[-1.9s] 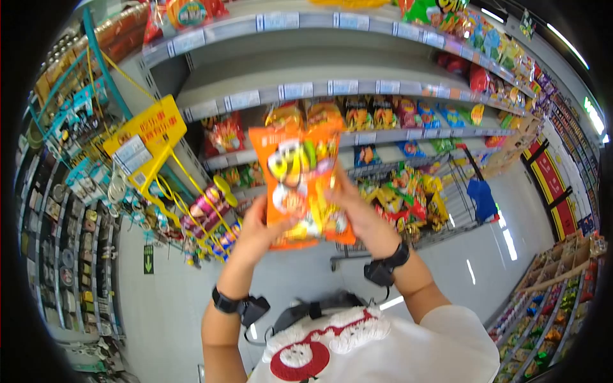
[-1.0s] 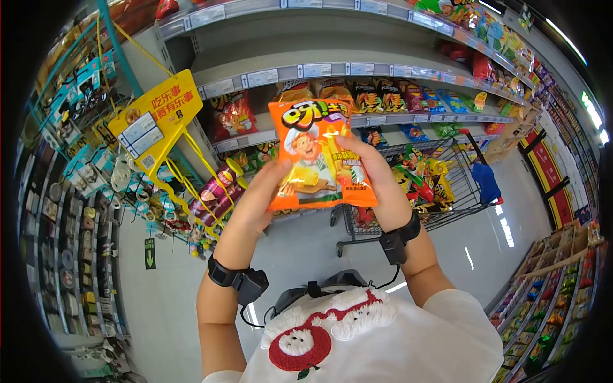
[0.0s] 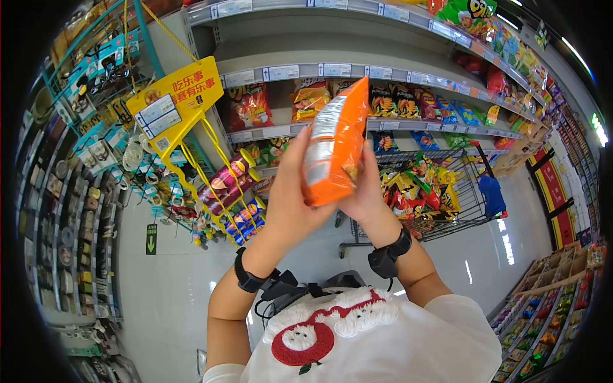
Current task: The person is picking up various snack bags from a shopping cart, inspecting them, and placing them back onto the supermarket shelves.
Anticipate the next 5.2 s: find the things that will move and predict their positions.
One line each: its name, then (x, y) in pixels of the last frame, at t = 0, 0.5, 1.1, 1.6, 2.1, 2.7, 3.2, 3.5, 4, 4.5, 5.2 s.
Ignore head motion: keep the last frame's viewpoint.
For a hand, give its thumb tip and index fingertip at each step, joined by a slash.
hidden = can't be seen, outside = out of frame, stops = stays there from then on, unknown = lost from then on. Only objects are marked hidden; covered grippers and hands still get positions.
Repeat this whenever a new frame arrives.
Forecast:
orange snack bag: (337, 144) (349, 152) (357, 150) (358, 150) (360, 149) (360, 151) (351, 161) (358, 161) (356, 165) (344, 159) (301, 165)
left hand: (338, 192)/(304, 131) (338, 206)/(338, 169) (336, 208)/(333, 206) (334, 214)/(336, 216) (335, 212)/(339, 215) (339, 217)/(341, 216) (328, 224)/(333, 231) (337, 223)/(337, 231) (336, 223)/(336, 228) (325, 222)/(326, 226) (293, 201)/(288, 169)
right hand: (367, 141)/(331, 131) (362, 146)/(321, 142) (360, 142)/(329, 134) (363, 139)/(325, 129) (365, 135)/(321, 125) (366, 141)/(326, 131) (357, 153)/(319, 141) (360, 148)/(326, 137) (362, 155)/(325, 144) (345, 152)/(314, 145) (319, 165)/(329, 131)

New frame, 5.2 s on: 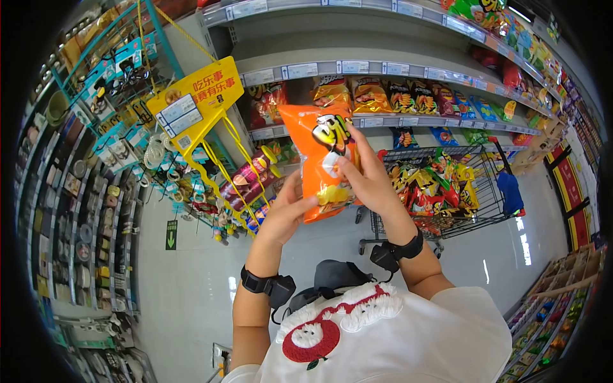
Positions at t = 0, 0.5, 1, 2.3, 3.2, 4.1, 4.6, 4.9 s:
orange snack bag: (323, 161) (322, 114) (313, 33) (298, 37) stops
red snack bag: hidden hidden hidden hidden (429, 199) (456, 180) (439, 148) (415, 171)
left hand: (315, 196)/(310, 166) (318, 142)/(316, 123) (302, 34)/(297, 37) (366, 80)/(366, 60) (425, 207)/(416, 197) (455, 190)/(444, 175) (412, 147)/(415, 145) (385, 179)/(412, 190)
right hand: (340, 161)/(349, 128) (337, 119)/(345, 95) (317, 21)/(314, 27) (370, 54)/(372, 49) (438, 205)/(442, 206) (475, 178)/(468, 180) (479, 147)/(475, 131) (435, 194)/(418, 154)

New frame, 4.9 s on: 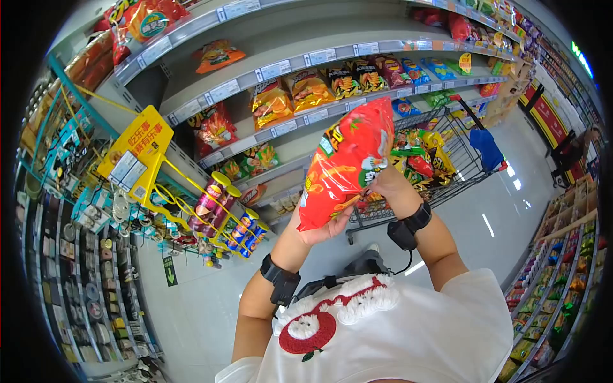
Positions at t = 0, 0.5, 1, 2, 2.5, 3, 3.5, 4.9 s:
red snack bag: (347, 165) (289, 158) (299, 153) (293, 150) (298, 153) (289, 153) (289, 158) (283, 171)
left hand: (318, 181)/(349, 186) (297, 194)/(272, 148) (292, 180)/(286, 151) (295, 186)/(282, 157) (299, 191)/(285, 161) (294, 190)/(279, 160) (293, 199)/(277, 164) (272, 193)/(270, 173)
right hand: (372, 185)/(347, 145) (305, 161)/(313, 132) (326, 164)/(325, 136) (314, 177)/(321, 132) (317, 183)/(328, 136) (312, 175)/(320, 135) (308, 183)/(317, 139) (298, 175)/(309, 137)

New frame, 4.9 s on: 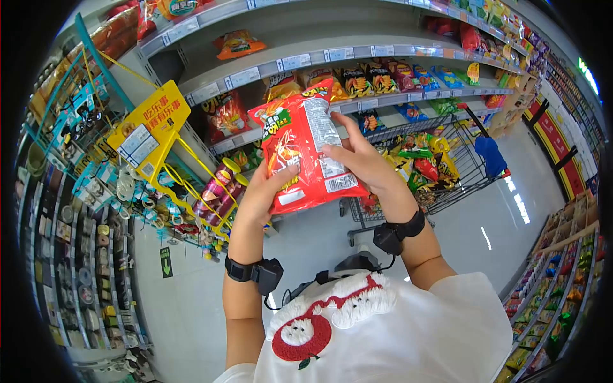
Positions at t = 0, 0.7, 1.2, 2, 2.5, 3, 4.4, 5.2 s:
red snack bag: (306, 148) (307, 156) (301, 160) (288, 163) (237, 82) (210, 50) (204, 53) (200, 62)
left hand: (295, 168)/(291, 151) (296, 164)/(297, 155) (294, 167)/(294, 159) (280, 187)/(310, 188) (222, 106)/(205, 94) (203, 56)/(186, 58) (202, 71)/(197, 67) (349, 144)/(352, 139)
right hand: (324, 150)/(332, 119) (324, 147)/(333, 121) (319, 149)/(325, 126) (315, 165)/(290, 167) (244, 66)/(233, 74) (204, 37)/(201, 42) (200, 55)/(198, 55) (358, 170)/(356, 162)

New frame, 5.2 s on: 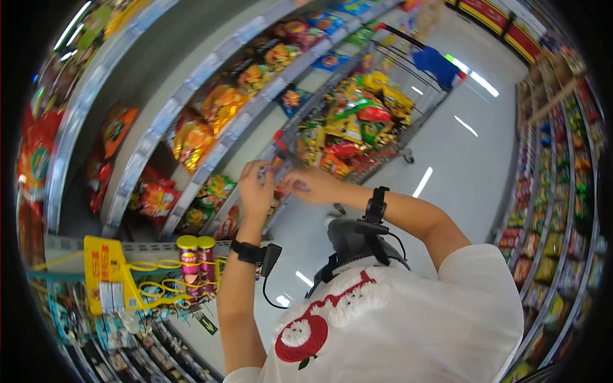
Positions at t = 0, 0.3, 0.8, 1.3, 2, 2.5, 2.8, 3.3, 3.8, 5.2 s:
green snack bag: (352, 99) (352, 99) (357, 85) (362, 68) (267, 157) (272, 217) (256, 242) (235, 286) (247, 281) (452, 148)
left hand: (267, 169)/(267, 162) (327, 141)/(323, 136) (351, 97)/(337, 106) (359, 92)/(345, 92) (267, 191)/(260, 173) (264, 272)/(292, 248) (245, 286)/(248, 259) (275, 313)/(236, 299) (283, 316)/(244, 295) (478, 179)/(445, 155)
right hand: (293, 191)/(287, 183) (358, 150)/(358, 149) (369, 92)/(372, 97) (381, 72)/(374, 76) (330, 127)/(299, 134) (283, 195)/(261, 206) (278, 210)/(258, 198) (243, 264)/(232, 252) (272, 267)/(248, 245) (475, 140)/(447, 109)

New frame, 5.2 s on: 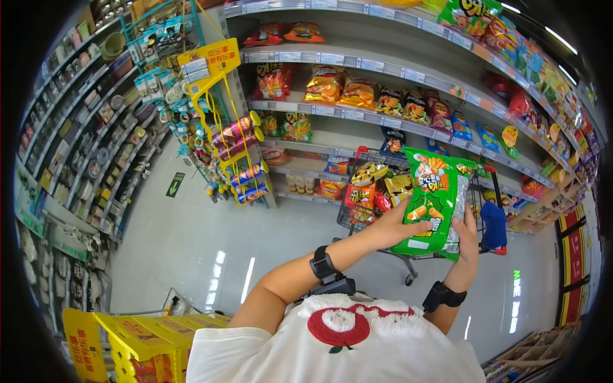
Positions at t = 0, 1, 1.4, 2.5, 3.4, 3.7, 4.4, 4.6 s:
green snack bag: (434, 203) (429, 198) (429, 198) (438, 213) (441, 219) (415, 205) (332, 127) (322, 116)
left hand: (431, 227)/(426, 204) (423, 201)/(420, 191) (420, 209)/(418, 193) (427, 218)/(427, 206) (421, 233)/(421, 207) (399, 227)/(395, 197) (319, 145)/(320, 134) (305, 136)/(308, 126)
right hand: (454, 218)/(457, 195) (446, 205)/(446, 193) (446, 213)/(449, 194) (462, 223)/(452, 212) (461, 219)/(453, 211) (431, 208)/(427, 202) (333, 139)/(345, 130) (317, 127)/(336, 117)

